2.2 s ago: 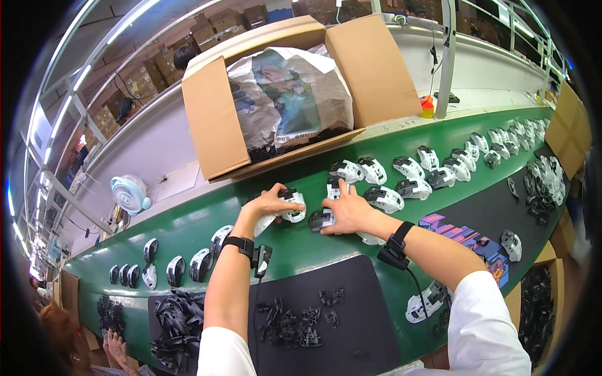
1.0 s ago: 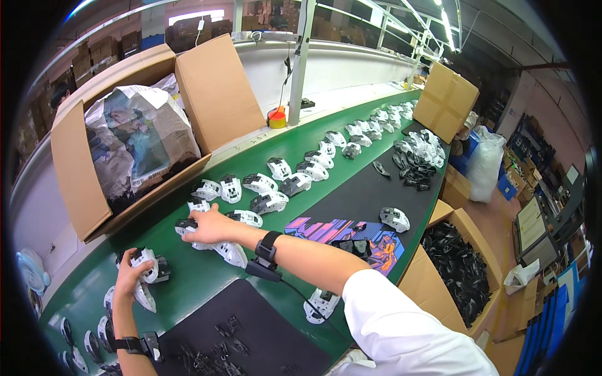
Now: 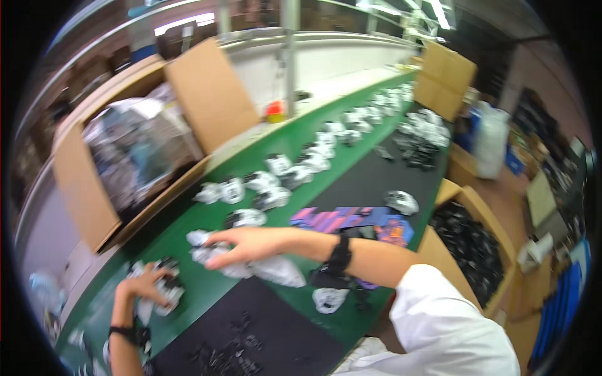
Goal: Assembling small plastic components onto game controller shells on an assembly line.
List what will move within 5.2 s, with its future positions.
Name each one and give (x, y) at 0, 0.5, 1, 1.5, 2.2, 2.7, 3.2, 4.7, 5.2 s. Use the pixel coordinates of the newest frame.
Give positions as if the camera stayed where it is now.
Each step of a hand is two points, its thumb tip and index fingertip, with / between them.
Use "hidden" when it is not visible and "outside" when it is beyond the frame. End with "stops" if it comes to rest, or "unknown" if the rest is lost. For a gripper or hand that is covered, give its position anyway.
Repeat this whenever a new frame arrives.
bunch of white and black shells: (158, 290) (149, 289) hidden outside hidden hidden hidden hidden hidden
bunch of white and black shells: (235, 260) (231, 267) outside outside outside hidden hidden hidden hidden
small black plastic clip: (303, 358) hidden hidden hidden hidden hidden hidden (284, 344) (285, 342)
left hand: (171, 308)/(173, 273) (155, 309)/(147, 262) unknown
right hand: (213, 265)/(208, 245) (193, 266)/(187, 253) outside outside outside outside outside (293, 301)/(290, 295) (293, 300)/(290, 292)

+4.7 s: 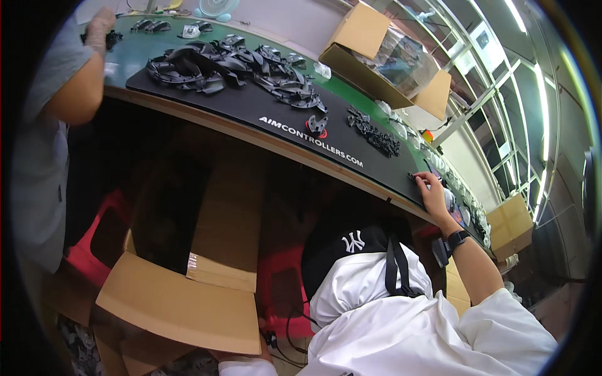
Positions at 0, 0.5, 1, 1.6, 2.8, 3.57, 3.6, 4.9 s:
small black plastic clip: (412, 177) (413, 177) (425, 167) (413, 128) (424, 129) (417, 129) (417, 129) hidden
white shell with black top: hidden hidden hidden hidden (403, 116) (407, 127) (408, 127) (394, 120)
left hand: (254, 317)/(246, 312) (245, 312)/(232, 307) unknown
right hand: (417, 178)/(416, 176) (417, 178)/(416, 176) (419, 163)/(415, 159) (416, 128)/(411, 128) (426, 129)/(423, 127) (419, 132)/(419, 124) (419, 132)/(419, 124) (457, 307)/(462, 308)

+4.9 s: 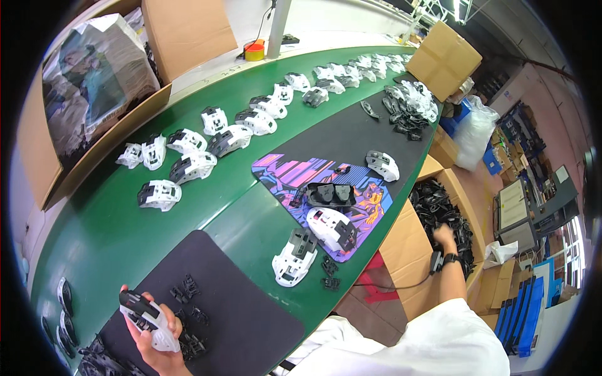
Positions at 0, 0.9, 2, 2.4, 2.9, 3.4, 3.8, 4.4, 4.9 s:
white shell with black top: (149, 320) (166, 318) (152, 310) (157, 306) (160, 300) (180, 301) (183, 303) (205, 334) (86, 249)
curved black side panel: hidden (263, 267) (157, 307) (160, 305) (167, 297) (181, 303) (191, 333) (218, 364) hidden
left hand: (145, 328)/(125, 281) (159, 333)/(137, 278) (160, 330)/(112, 293) (173, 329)/(117, 289) (169, 327)/(123, 282) (196, 331)/(136, 277) (203, 343)/(129, 286) (228, 368)/(160, 330) (80, 239)/(66, 222)
right hand: (436, 229)/(443, 223) (283, 246)/(280, 244) (176, 318)/(171, 306) (185, 321)/(181, 314) (185, 320)/(181, 309) (200, 321)/(176, 280) (202, 314)/(185, 304) (238, 347)/(223, 337) (360, 297)/(367, 300)

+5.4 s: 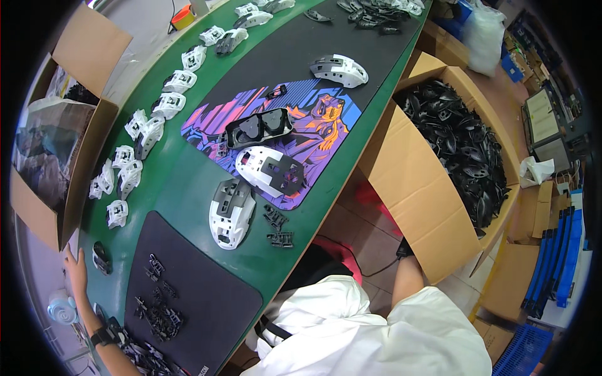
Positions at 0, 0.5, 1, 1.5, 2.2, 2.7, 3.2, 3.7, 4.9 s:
cardboard box of black panels: (451, 155) (425, 194) (422, 210) (429, 212) (422, 197) (415, 211) (415, 211) (415, 211) (417, 203)
white shell with black top: (117, 213) (117, 213) (117, 213) (117, 213) (117, 213) (120, 213) (125, 233) (101, 290) (345, 315)
left hand: (77, 250)/(65, 242) (71, 246)/(65, 232) (67, 234)/(64, 217) (69, 277)/(65, 257) (111, 241)/(101, 231) (131, 178)/(114, 185) (126, 195)/(119, 198) (105, 238)/(100, 227) (367, 310)/(366, 302)
right hand: (394, 229)/(393, 231) (435, 259)/(434, 259) (487, 316)/(489, 312) (399, 280)/(403, 245) (401, 252)/(405, 232) (204, 280)/(197, 267) (294, 235)/(295, 238) unknown

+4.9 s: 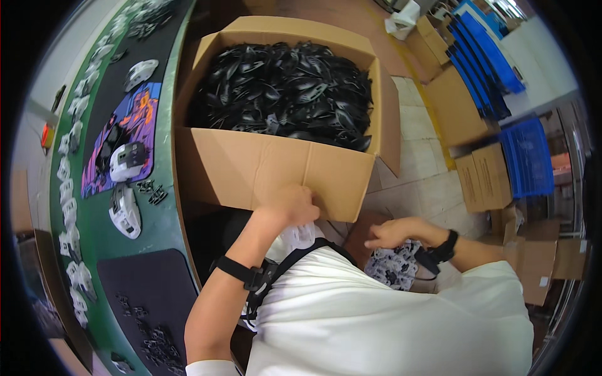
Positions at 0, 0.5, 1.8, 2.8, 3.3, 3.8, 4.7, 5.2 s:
white shell with black top: (299, 233) (290, 205) (128, 344) outside hidden hidden hidden hidden
bunch of white and black shells: hidden hidden (74, 249) (70, 212) outside (379, 320) hidden hidden
left hand: (309, 212)/(307, 208) (302, 186)/(303, 180) (108, 330)/(99, 329) outside (373, 290)/(390, 289) (390, 308)/(378, 331) (354, 291)/(355, 293) (295, 284)/(296, 286)
right hand: (369, 245)/(381, 238) (364, 268)/(379, 255) (91, 248)/(78, 247) (52, 226)/(51, 232) outside (378, 317)/(381, 323) outside (59, 272)/(55, 251)

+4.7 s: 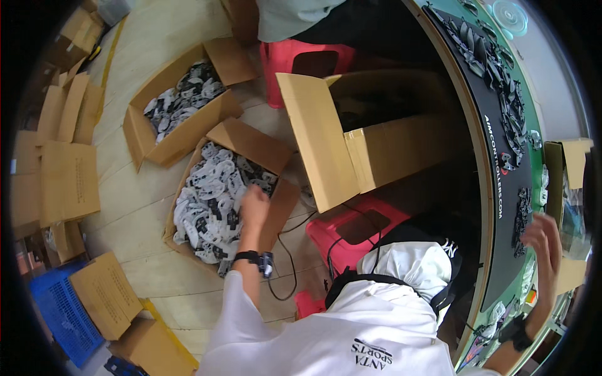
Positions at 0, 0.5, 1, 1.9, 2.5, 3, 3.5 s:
white shell with black top: (541, 174) (541, 174) (541, 174) (541, 174) (541, 174) (533, 165) (562, 173)
small black plastic clip: hidden hidden hidden hidden hidden (525, 197) (522, 220)
left hand: (257, 195)/(254, 191) (327, 192)/(323, 186) (293, 195)/(287, 192) (398, 210)/(404, 199) (539, 181)/(536, 174) (534, 168)/(528, 153) (561, 178)/(559, 170)
right hand: (542, 232)/(535, 217) (540, 336)/(540, 327) (522, 338)/(522, 330) (534, 278)/(531, 274) (524, 214)/(528, 190) (519, 204)/(523, 193) (520, 222)/(522, 217)

